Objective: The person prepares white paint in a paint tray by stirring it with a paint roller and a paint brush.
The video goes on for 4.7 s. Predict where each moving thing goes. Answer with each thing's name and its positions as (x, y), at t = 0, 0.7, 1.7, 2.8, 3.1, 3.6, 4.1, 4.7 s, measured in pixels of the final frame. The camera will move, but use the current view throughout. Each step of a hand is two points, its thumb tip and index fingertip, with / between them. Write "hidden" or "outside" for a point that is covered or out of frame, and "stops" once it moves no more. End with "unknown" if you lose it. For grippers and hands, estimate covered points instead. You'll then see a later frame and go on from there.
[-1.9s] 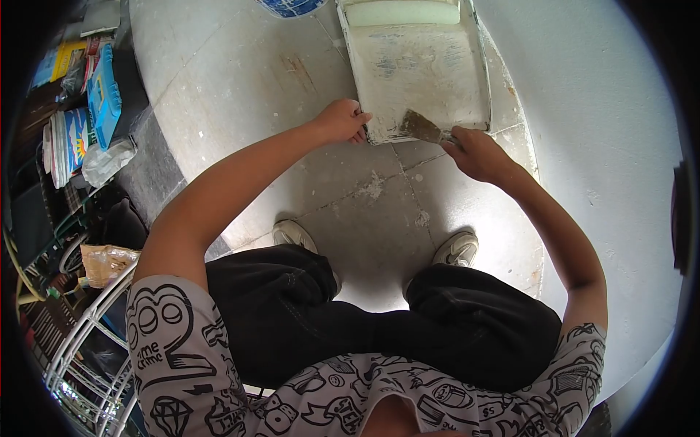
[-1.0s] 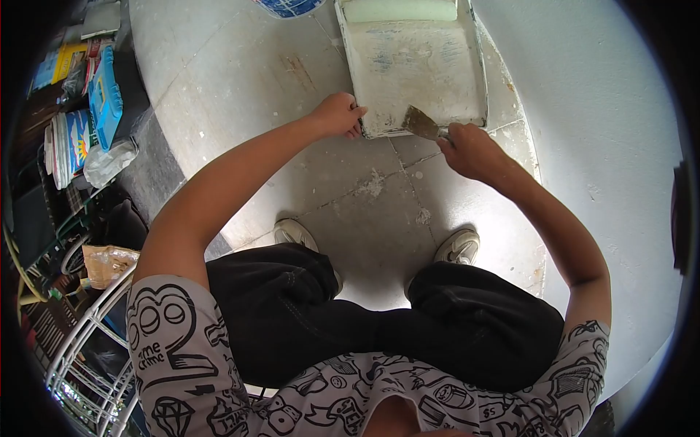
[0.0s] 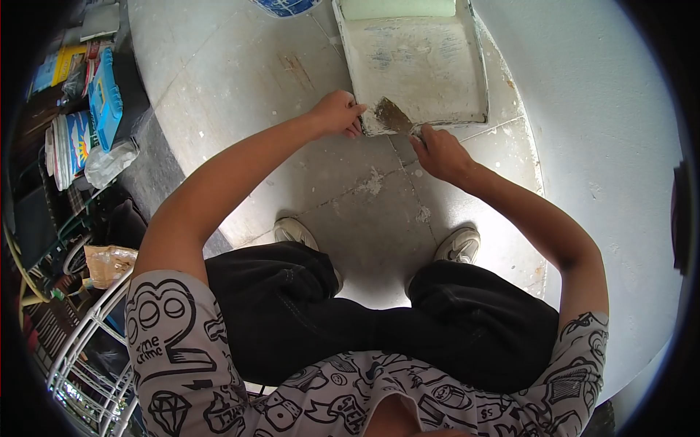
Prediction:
metal putty knife: (398, 119) (399, 123) (405, 114) (400, 117) (405, 113) (404, 108) (424, 85) (440, 90)
left hand: (366, 106)/(359, 118) (369, 107)/(361, 119) (371, 107)/(364, 119) (372, 107)/(365, 121) (372, 107)/(366, 121) (377, 110)/(370, 123) stops
right hand: (414, 139)/(428, 142) (416, 139)/(429, 137) (425, 119)/(439, 112) (419, 125)/(434, 119) (424, 120)/(441, 114) (420, 121)/(436, 120) (449, 94)/(457, 92) (453, 102)/(465, 107)

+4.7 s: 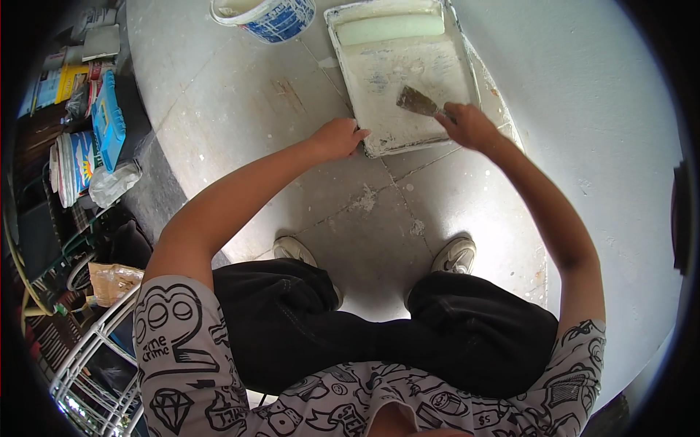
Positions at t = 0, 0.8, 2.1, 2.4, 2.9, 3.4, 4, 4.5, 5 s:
metal putty knife: (423, 105) (406, 106) (457, 108) (471, 92) (465, 101) (469, 99) (474, 108) (472, 113) (461, 130)
left hand: (368, 132)/(353, 142) (353, 87)/(344, 100) (363, 78)/(358, 95) (352, 63)/(353, 82) (354, 69)/(357, 88) (350, 68)/(351, 87) (341, 69)/(343, 94) (339, 69)/(347, 86) (335, 69)/(342, 83)
right hand: (437, 115)/(449, 119) (424, 118)/(431, 113) (471, 121)/(476, 127) (489, 98)/(499, 107) (481, 108)/(490, 119) (487, 102)/(498, 108) (485, 108)/(503, 119) (485, 116)/(497, 123) (471, 132)/(496, 154)

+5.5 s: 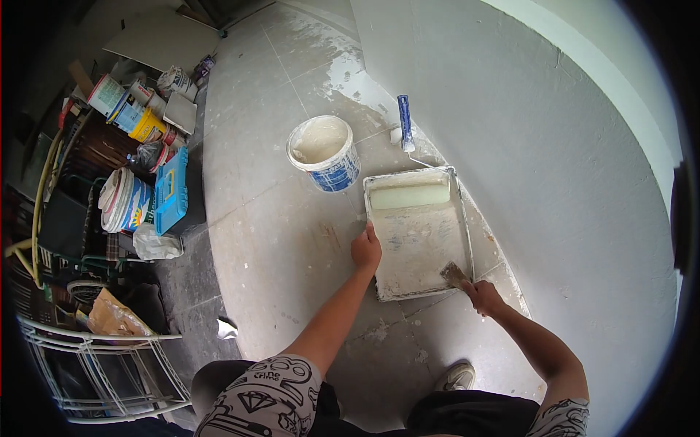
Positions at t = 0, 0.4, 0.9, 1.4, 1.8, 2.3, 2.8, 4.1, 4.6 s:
metal putty knife: (457, 279) (465, 264) (458, 263) (464, 263) (456, 266) (465, 256) (467, 255) (456, 258) (463, 258)
right hand: (463, 283)/(474, 305) (474, 269)/(487, 275) (469, 264)/(481, 264) (476, 263)/(489, 266) (468, 265)/(479, 268) (475, 257)/(488, 258) (477, 255)/(491, 256) (464, 260)/(479, 260) (469, 262)/(484, 262)

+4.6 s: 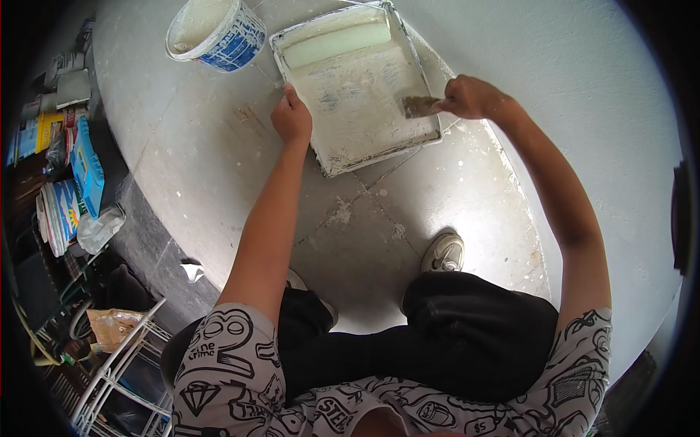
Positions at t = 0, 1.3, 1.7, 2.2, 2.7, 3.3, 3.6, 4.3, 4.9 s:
metal putty knife: (424, 106) (419, 110) (427, 107) (435, 119) (429, 141) (423, 148) (424, 151) (423, 136) (418, 137)
right hand: (434, 110)/(454, 111) (428, 110)/(452, 112) (437, 109)/(461, 106) (448, 120)/(472, 116) (440, 138)/(462, 135) (435, 150)/(447, 150) (437, 156)/(445, 156) (442, 145)/(445, 139) (436, 148)/(441, 143)

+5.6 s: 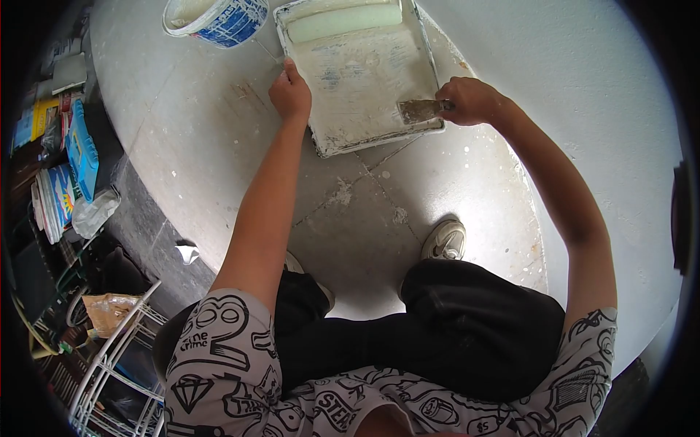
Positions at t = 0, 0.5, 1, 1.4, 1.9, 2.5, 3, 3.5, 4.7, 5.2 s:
white paint tray: (359, 70) (361, 69) (361, 69) (362, 69) (362, 69) (389, 78) (399, 98) (396, 97) stops
metal putty knife: (422, 109) (438, 103) (442, 104) (445, 103) (456, 112) (480, 85) (473, 113) (470, 95) (465, 83) (466, 85)
left hand: (291, 59)/(298, 76) (291, 60)/(300, 74) (292, 61)/(301, 74) (294, 62)/(304, 74) (293, 64)/(304, 76) (349, 114)/(367, 141) (431, 168)/(427, 157) (426, 174)/(421, 169) (426, 168)/(431, 165) (425, 168)/(429, 164)
right hand: (447, 116)/(446, 108) (465, 103)/(461, 95) (463, 110)/(457, 105) (457, 104)/(456, 107) (474, 131)/(473, 132) (489, 104)/(488, 97) (477, 144)/(480, 134) (475, 129)/(477, 119) (472, 113)/(474, 97) (474, 115)/(474, 110)

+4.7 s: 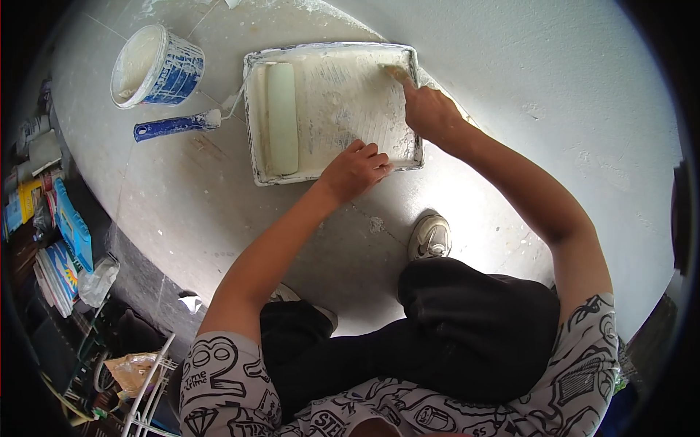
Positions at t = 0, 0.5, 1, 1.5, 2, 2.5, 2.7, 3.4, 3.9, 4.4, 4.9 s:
metal putty knife: (401, 76) (401, 79) (400, 67) (393, 69) (390, 71) (391, 66) (389, 69) (387, 59) (387, 63) (384, 74) (381, 64)
right hand: (416, 105)/(416, 88) (417, 107)/(417, 101) (414, 96)/(414, 83) (409, 96)/(411, 93) (409, 98)/(408, 93) (409, 92)/(409, 90) (409, 95)/(410, 94) (401, 79)/(405, 80) (402, 86)/(404, 87) (402, 99)/(404, 99) (399, 87)/(400, 80)

